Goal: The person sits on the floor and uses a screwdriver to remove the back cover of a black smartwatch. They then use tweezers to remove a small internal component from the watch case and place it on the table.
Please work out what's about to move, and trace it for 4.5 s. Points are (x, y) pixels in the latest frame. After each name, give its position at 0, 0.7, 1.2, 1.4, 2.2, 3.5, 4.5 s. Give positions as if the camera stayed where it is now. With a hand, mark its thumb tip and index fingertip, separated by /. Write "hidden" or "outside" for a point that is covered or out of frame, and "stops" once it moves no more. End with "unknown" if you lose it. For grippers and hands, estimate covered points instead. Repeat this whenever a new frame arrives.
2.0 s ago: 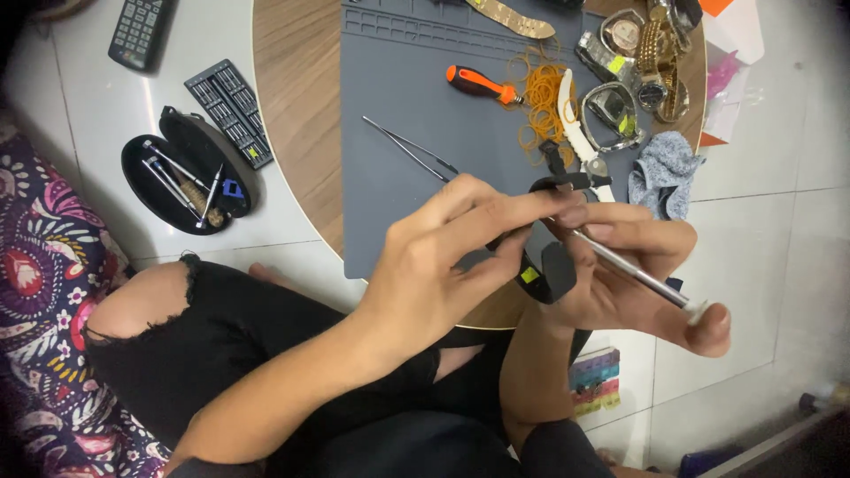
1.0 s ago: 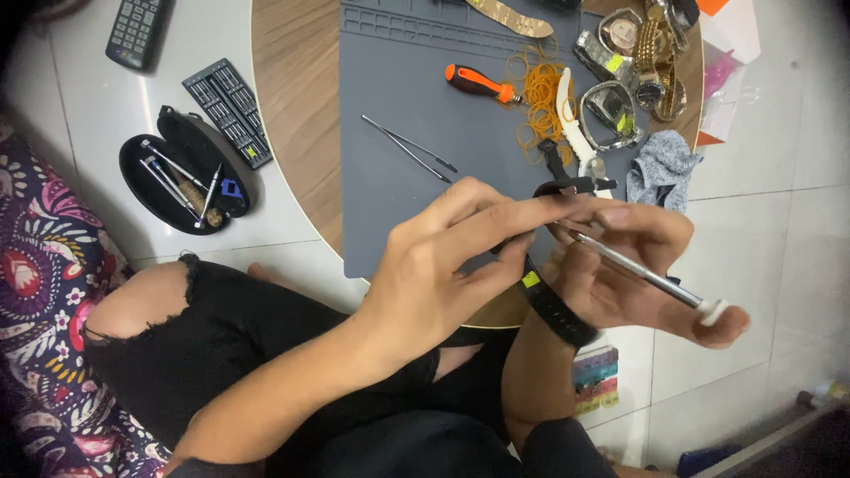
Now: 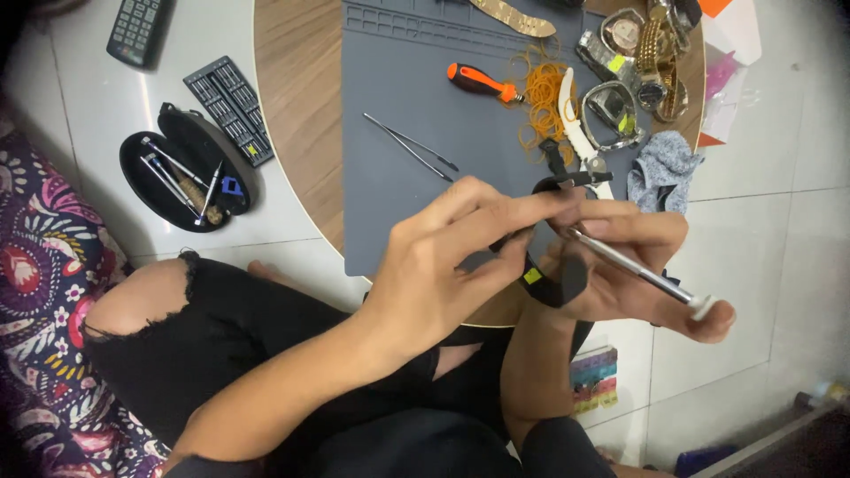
black wristwatch with yellow sticker: (523, 234) (500, 191) (504, 196) (489, 187) (466, 172) (467, 177) (462, 179)
silver precision screwdriver: (636, 268) (774, 208) (601, 168) (588, 176) (526, 142) (504, 156) (494, 164)
left hand: (518, 236)/(558, 201) (489, 198)/(527, 153) (505, 201)/(520, 161) (493, 195)/(495, 149) (478, 184)/(452, 117) (476, 185)/(456, 124) (472, 186)/(450, 125)
right hand: (623, 257)/(630, 230) (758, 198)/outside (581, 163)/(662, 150) (561, 175)/(633, 157) (510, 142)/(575, 122) (498, 164)/(538, 138) (488, 164)/(536, 147)

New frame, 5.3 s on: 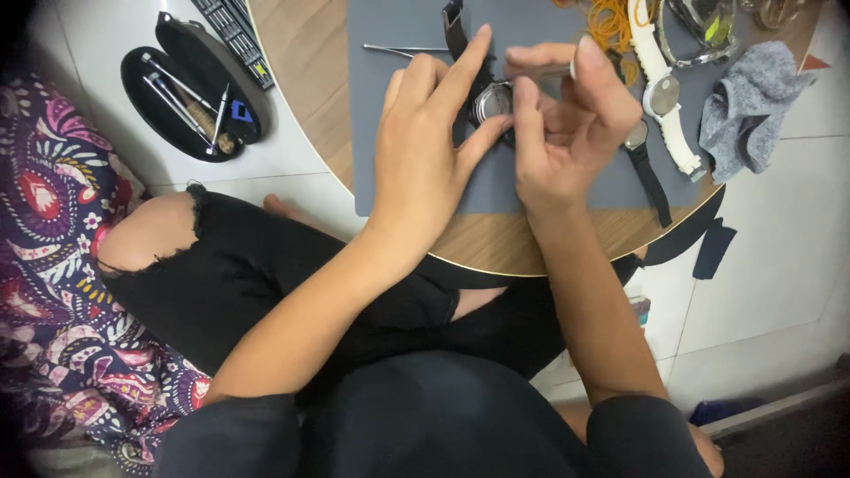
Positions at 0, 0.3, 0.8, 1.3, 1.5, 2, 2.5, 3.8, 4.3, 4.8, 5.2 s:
black wristwatch with yellow sticker: (493, 104) (492, 103) (492, 105) (488, 101) (486, 100) (493, 104) (499, 111) (493, 120) (484, 111) (508, 107) (520, 81)
silver precision screwdriver: (542, 74) (543, 70) (538, 75) (531, 71) (541, 63) (549, 65) (539, 81) outside outside (613, 26) (613, 46)
left hand: (506, 116)/(483, 30) (503, 116)/(482, 29) (502, 116)/(481, 28) (494, 117)/(478, 26) (497, 116)/(479, 29) (507, 119)/(486, 32) (511, 131)/(502, 42) (504, 147)/(499, 92) (492, 135)/(484, 83) (514, 130)/(501, 70) (519, 111)/(512, 69)
right hand: (528, 85)/(595, 52) (526, 76)/(601, 50) (524, 74)/(588, 57) (515, 79)/(579, 56) (518, 72)/(588, 48) (518, 75)/(595, 51) (521, 88)/(574, 51) outside outside (561, 47)/outside (568, 65)/outside

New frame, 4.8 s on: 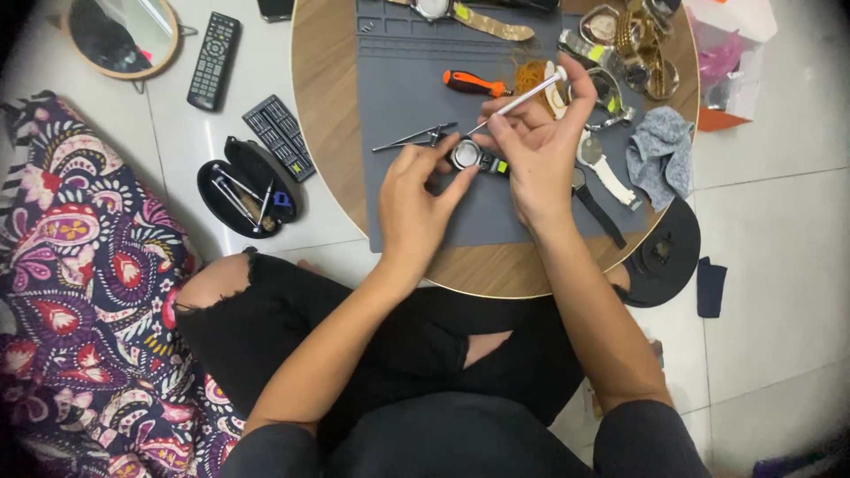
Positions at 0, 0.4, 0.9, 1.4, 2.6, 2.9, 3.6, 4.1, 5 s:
black wristwatch with yellow sticker: (466, 155) (469, 137) stops
silver precision screwdriver: (518, 101) (522, 112) (519, 121) (517, 122) (517, 121) (517, 123) (520, 128) (538, 136) (522, 135)
left hand: (473, 169)/(458, 134) (472, 155)/(463, 131) (471, 152)/(469, 141) (470, 153)/(469, 146) (468, 153)/(468, 148) (468, 153)/(468, 146) (473, 156)/(478, 139) (471, 152)/(476, 142) (472, 140)/(468, 147)
right hand: (490, 116)/(557, 63) (497, 125)/(564, 77) (499, 132)/(567, 84) (493, 137)/(561, 88) (493, 136)/(560, 87) (494, 137)/(562, 89) (499, 139)/(568, 95) (516, 147)/(574, 116) (505, 149)/(550, 118)

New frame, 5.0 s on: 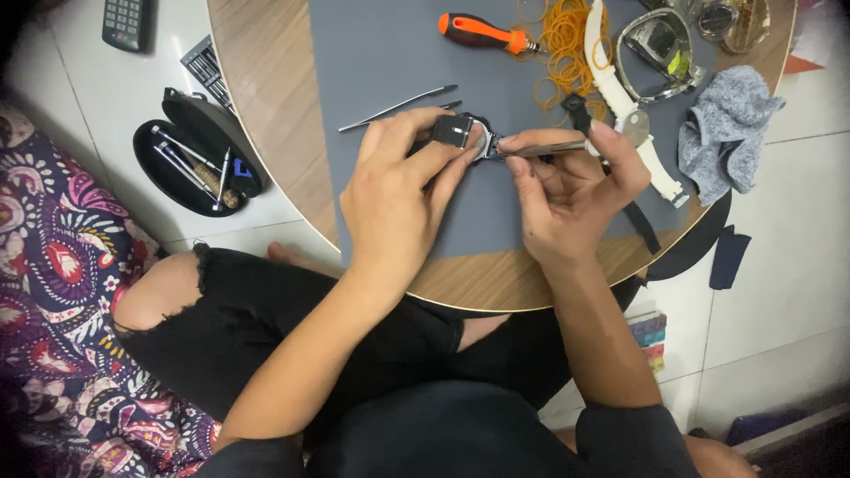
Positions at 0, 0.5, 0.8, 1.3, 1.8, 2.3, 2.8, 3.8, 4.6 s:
black wristwatch with yellow sticker: (477, 139) (476, 140) (475, 141) (477, 149) (472, 155) stops
silver precision screwdriver: (545, 149) (538, 152) (529, 160) (526, 167) (525, 170) (523, 168) (521, 172) (520, 182) (509, 186)
left hand: (471, 146)/(466, 153) (472, 148)/(464, 158) (473, 149)/(468, 153) (473, 156)/(472, 153) (467, 163)/(471, 156) stops
right hand: (518, 159)/(592, 135) (513, 161)/(582, 140) (507, 162)/(570, 149) (498, 167)/(569, 162) (498, 166)/(567, 162) (496, 165)/(558, 162) (500, 169)/(556, 164) (506, 171)/(562, 186) (502, 174)/(550, 190)

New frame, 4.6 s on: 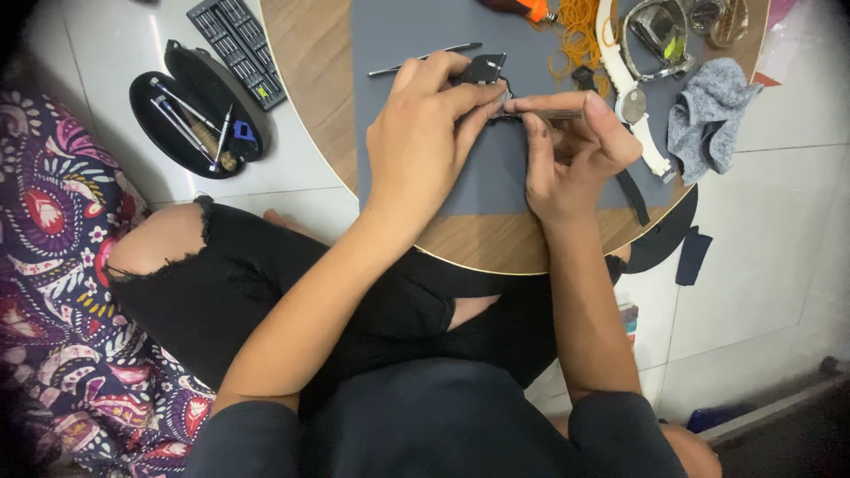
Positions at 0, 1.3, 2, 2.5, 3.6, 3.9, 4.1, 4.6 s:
right hand: (534, 111)/(595, 105) (534, 116)/(606, 97) (529, 118)/(603, 100) (528, 124)/(604, 105) (523, 125)/(598, 104) (520, 124)/(595, 105) (526, 118)/(590, 102) (532, 119)/(602, 99)

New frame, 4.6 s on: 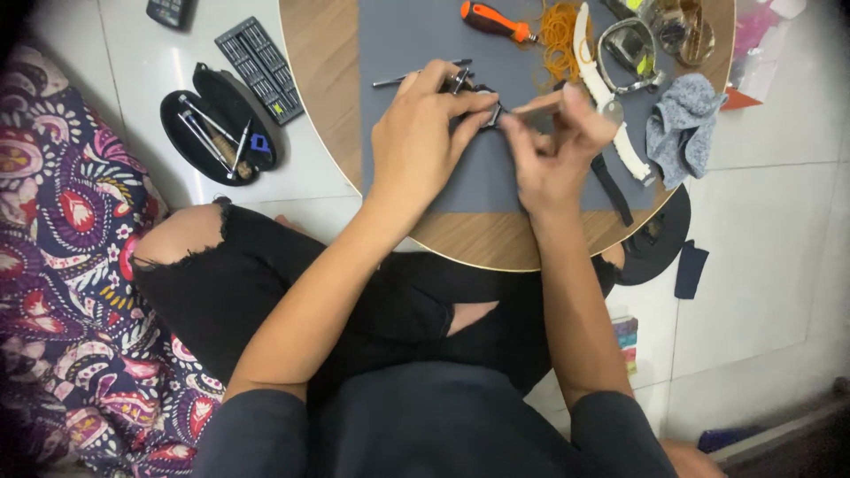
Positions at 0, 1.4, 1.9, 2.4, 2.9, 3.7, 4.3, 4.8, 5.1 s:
silver precision screwdriver: (534, 113) (521, 115) (522, 115) (522, 121) outside outside (565, 36) (563, 84) (562, 81)
left hand: (485, 114)/(494, 101) (485, 117)/(492, 108) (487, 119)/(495, 109) (492, 124)/(499, 115) (490, 131)/(495, 115) (485, 133)/(492, 116) (495, 121)/(493, 95) (513, 121)/(508, 92) (512, 117)/(509, 97)
right hand: (514, 121)/(569, 98) (510, 123)/(550, 94) (509, 122)/(551, 89) (509, 127)/(546, 95) outside outside (544, 49)/outside (554, 92)/(622, 43) (545, 91)/(612, 43)

